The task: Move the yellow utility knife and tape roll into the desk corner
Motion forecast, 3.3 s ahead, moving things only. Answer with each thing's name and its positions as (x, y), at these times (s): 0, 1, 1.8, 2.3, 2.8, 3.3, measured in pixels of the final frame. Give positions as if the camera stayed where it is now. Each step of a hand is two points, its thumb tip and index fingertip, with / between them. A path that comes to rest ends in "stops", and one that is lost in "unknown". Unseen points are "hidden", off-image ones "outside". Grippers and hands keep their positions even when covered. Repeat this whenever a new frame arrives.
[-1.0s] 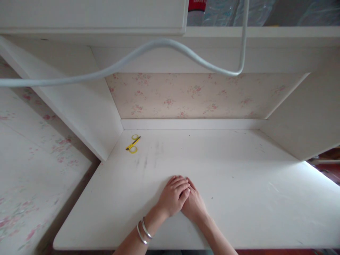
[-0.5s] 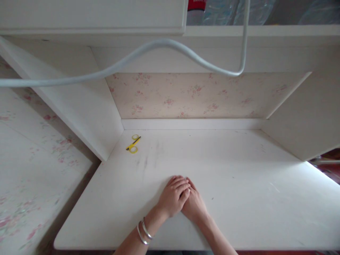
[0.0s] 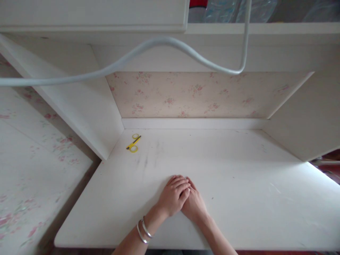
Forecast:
yellow utility knife with tape rolls: (134, 143) (134, 143) (134, 143) (136, 142) (147, 157) (162, 178)
left hand: (188, 190)/(194, 186) (189, 190)/(194, 185) (145, 159)/(151, 154) (136, 146)/(138, 137) unknown
right hand: (179, 195)/(173, 180) (179, 195)/(173, 179) (176, 189)/(171, 181) (176, 187)/(172, 181) (176, 187)/(172, 181) (178, 197)/(171, 187)

